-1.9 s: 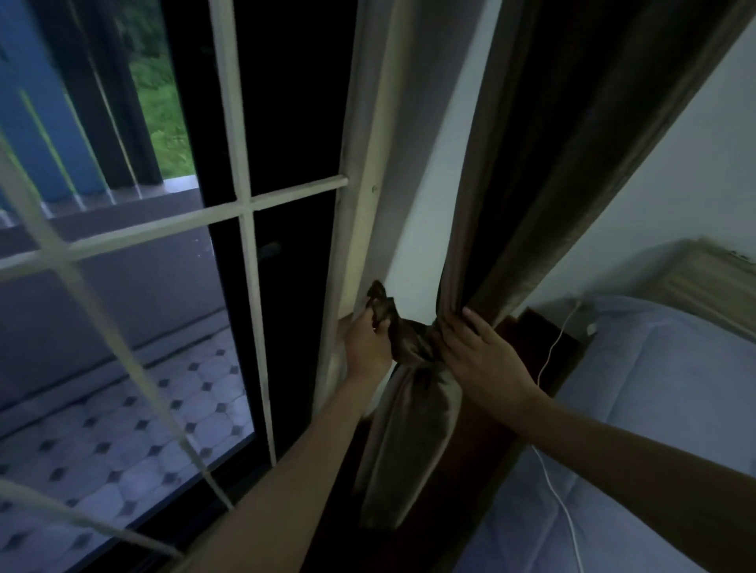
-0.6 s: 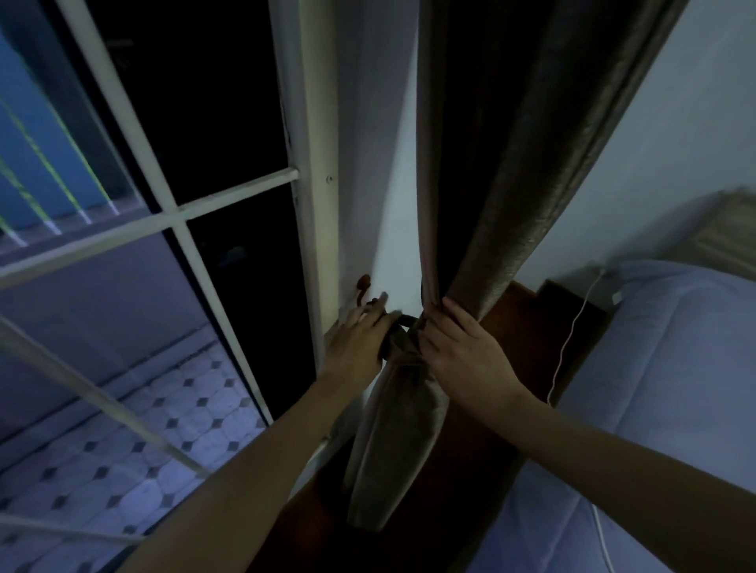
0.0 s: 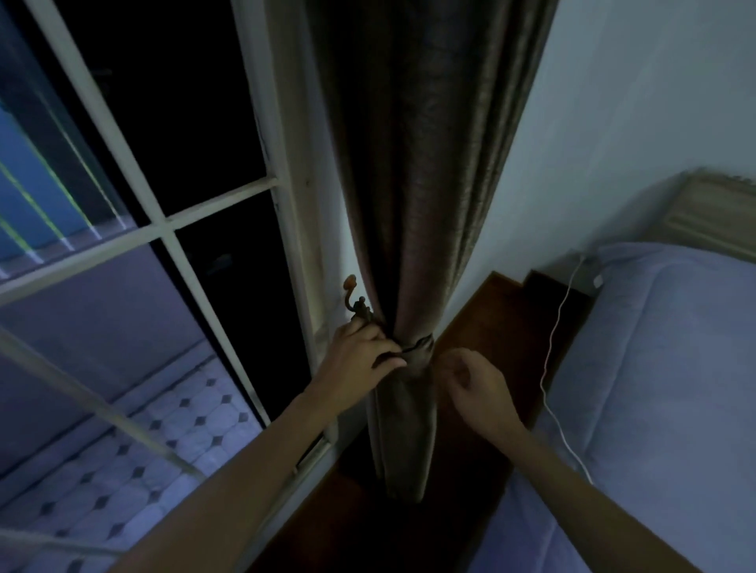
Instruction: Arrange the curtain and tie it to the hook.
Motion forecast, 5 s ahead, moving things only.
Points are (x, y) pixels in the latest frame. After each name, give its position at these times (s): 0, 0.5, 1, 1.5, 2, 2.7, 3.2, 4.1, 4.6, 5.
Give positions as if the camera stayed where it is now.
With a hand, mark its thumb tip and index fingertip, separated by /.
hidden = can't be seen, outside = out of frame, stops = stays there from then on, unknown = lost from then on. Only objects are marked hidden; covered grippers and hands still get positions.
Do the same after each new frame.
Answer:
brown pleated curtain: (413, 189) (371, 223) (357, 254) (345, 257) (361, 267) (357, 254) (352, 240) (358, 259) (355, 246) (368, 223)
brown fabric tieback: (411, 353) (377, 363) (356, 369) (356, 369) (356, 369) (356, 369) (370, 370) stops
left hand: (404, 359)/(399, 349) (371, 353)/(363, 349) (357, 403)/(337, 414) (340, 402)/(326, 413) (369, 418)/(352, 412) (347, 409)/(336, 415) (358, 363)/(353, 356) (362, 414)/(340, 421) (356, 410)/(331, 411) (370, 305)/(356, 297)
right hand: (444, 373)/(439, 364) (393, 369)/(392, 380) (382, 395)/(370, 394) (376, 400)/(373, 402) (384, 415)/(385, 403) (383, 382)/(380, 385) (378, 354)/(375, 367) (382, 403)/(380, 391) (388, 390)/(382, 383) (416, 268)/(397, 277)

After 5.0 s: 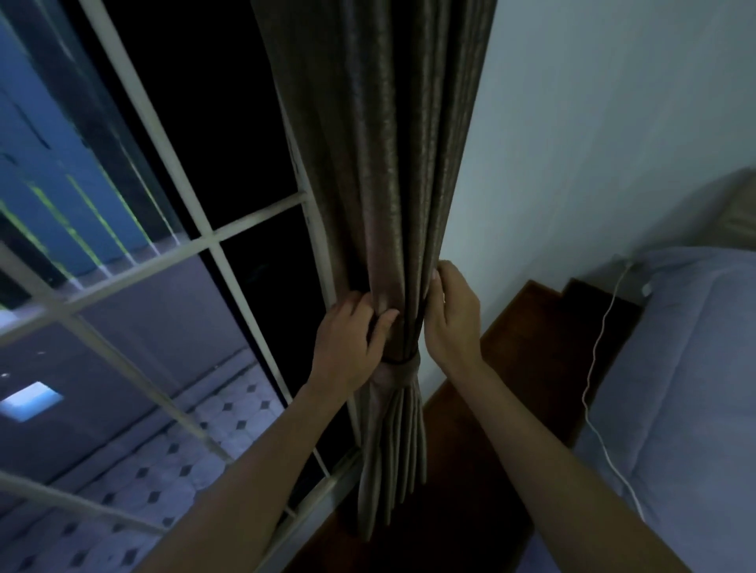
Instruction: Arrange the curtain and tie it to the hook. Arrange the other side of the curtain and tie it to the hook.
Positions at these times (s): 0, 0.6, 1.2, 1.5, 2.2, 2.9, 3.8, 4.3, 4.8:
brown pleated curtain: (387, 230) (377, 225) (278, 300) (278, 300) hidden hidden hidden hidden hidden
left hand: (392, 308)/(380, 301) (369, 314)/(368, 312) outside unknown
right hand: (436, 272)/(418, 281) (422, 286)/(418, 300) outside/(104, 245) unknown

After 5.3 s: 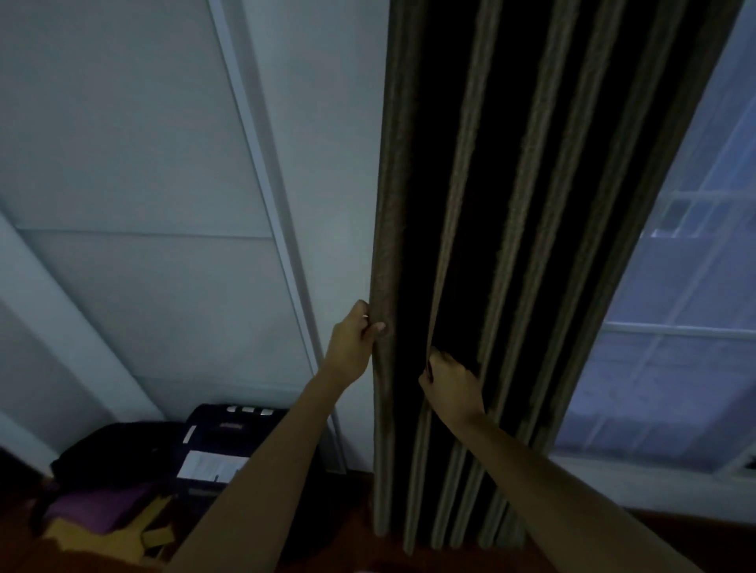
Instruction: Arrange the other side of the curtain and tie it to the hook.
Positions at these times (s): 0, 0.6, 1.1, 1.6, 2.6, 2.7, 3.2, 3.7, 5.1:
brown pleated curtain: (496, 248) (500, 262) (509, 245) (495, 239) (512, 242) (514, 242) (509, 238) (491, 235) (506, 258)
left hand: (379, 323)/(372, 328) (407, 358)/(423, 336) (406, 344)/(408, 354) (395, 333)/(391, 341) (435, 360)/(434, 364) (429, 357)/(433, 367) (420, 348)/(425, 356) (426, 354)/(422, 361) (462, 375)/(472, 383)
right hand: (426, 369)/(429, 361) (425, 394)/(414, 383) (482, 321)/(513, 297) (464, 343)/(472, 346) (436, 409)/(432, 398) (435, 418)/(432, 421) (521, 303)/(559, 263) (489, 379)/(487, 325) (553, 334)/(575, 301)

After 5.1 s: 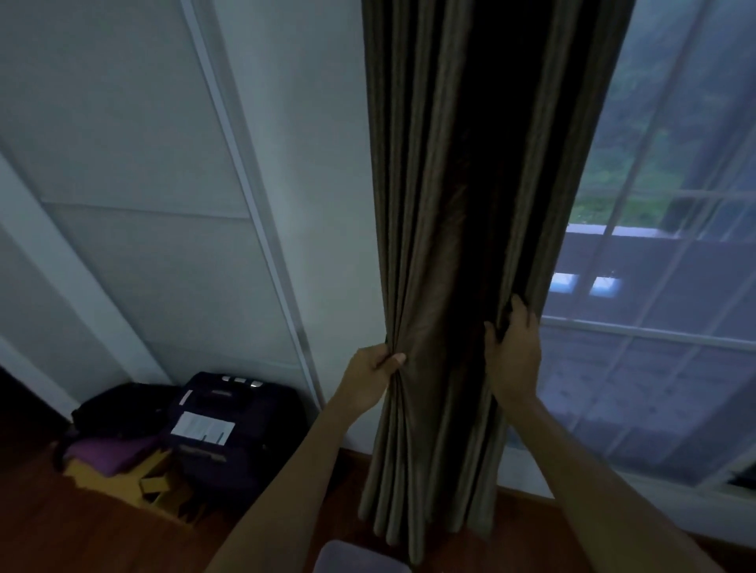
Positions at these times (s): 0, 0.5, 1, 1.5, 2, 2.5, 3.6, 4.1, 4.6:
brown pleated curtain: (467, 248) (459, 257) (469, 265) (465, 266) (458, 257) (435, 257) (432, 265) (439, 284) (442, 297)
left hand: (398, 356)/(407, 364) (384, 358)/(378, 373) (390, 380)/(400, 373) (396, 366)/(391, 377) (383, 351)/(384, 355) (397, 363)/(402, 371) (413, 371)/(401, 387) (414, 389)/(407, 396) (413, 378)/(414, 374)
right hand: (492, 324)/(516, 293) (433, 383)/(433, 337) (403, 408)/(403, 365) (412, 431)/(404, 384) (511, 326)/(551, 292) (447, 379)/(457, 336) (416, 433)/(409, 386) (476, 434)/(464, 398) (471, 421)/(466, 390)

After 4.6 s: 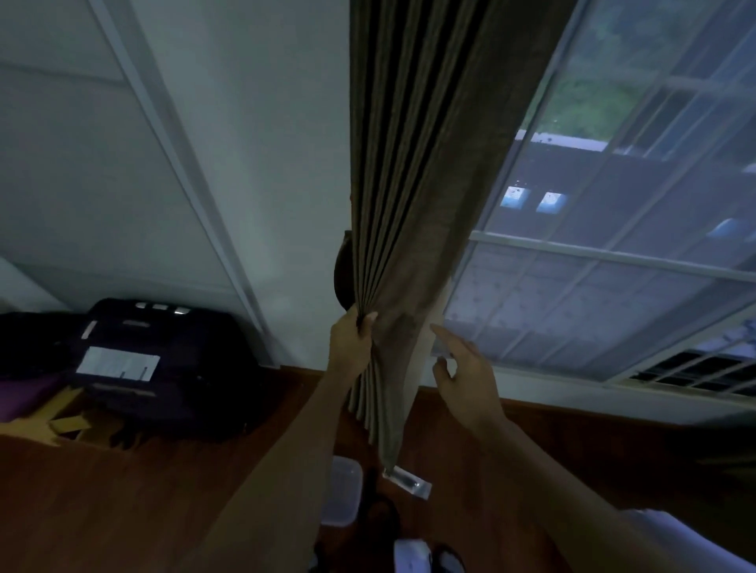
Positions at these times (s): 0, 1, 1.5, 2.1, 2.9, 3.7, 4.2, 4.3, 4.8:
brown pleated curtain: (411, 213) (412, 185) (422, 173) (411, 190) (417, 182) (428, 181) (426, 185) (427, 184) (416, 185)
brown fabric tieback: (344, 274) (344, 274) (344, 274) (355, 277) (367, 326) (384, 332) (398, 335) (399, 336) (412, 335)
left hand: (374, 311)/(374, 304) (377, 331)/(364, 297) (376, 312)/(374, 302) (371, 252)/(354, 248) (364, 311)/(371, 307) (405, 326)/(395, 288) (416, 319)/(406, 300) stops
right hand: (439, 357)/(436, 323) (383, 321)/(394, 301) (386, 308)/(396, 295) (392, 268)/(404, 260) (391, 294)/(402, 283) (393, 313)/(403, 293) (435, 323)/(430, 309) (420, 337)/(421, 327) (449, 333)/(451, 338)

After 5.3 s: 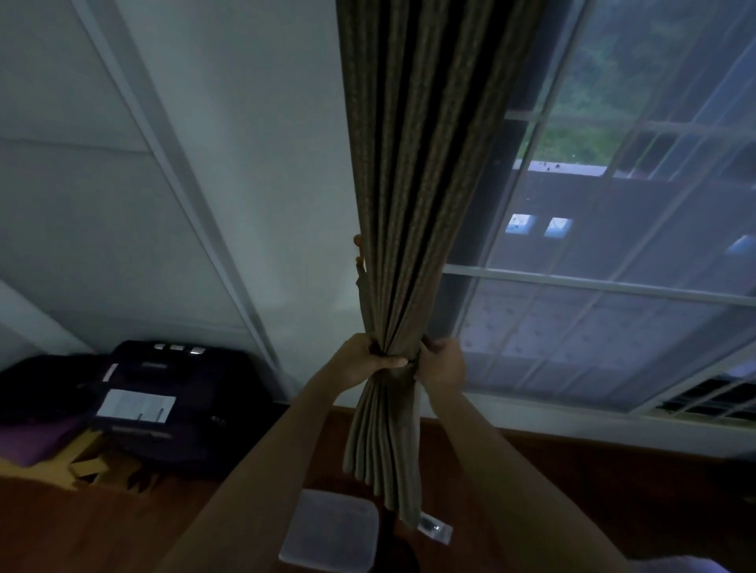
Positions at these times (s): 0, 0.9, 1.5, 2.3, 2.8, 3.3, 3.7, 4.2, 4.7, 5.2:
brown pleated curtain: (408, 225) (399, 211) (393, 212) (396, 219) (393, 238) (434, 225) (428, 230) (425, 227) (443, 219) (368, 196)
brown fabric tieback: (397, 367) (379, 366) (380, 364) (376, 367) (362, 392) (386, 367) (385, 372) (398, 377) (420, 347) (467, 365)
left hand: (407, 363)/(401, 344) (372, 335)/(381, 321) (340, 358)/(349, 353) (355, 368)/(347, 370) (373, 427)/(365, 422) (369, 353)/(379, 356) (380, 343)/(382, 359) (379, 360)/(383, 378) (497, 345)/(501, 342) (429, 314)/(418, 275)
right hand: (419, 343)/(425, 352) (381, 370)/(390, 337) (381, 372)/(391, 350) (386, 370)/(394, 356) (366, 371)/(375, 396) (386, 383)/(392, 380) (386, 393)/(383, 382) (433, 417)/(434, 419) (497, 442)/(486, 430) (521, 378)/(525, 387)

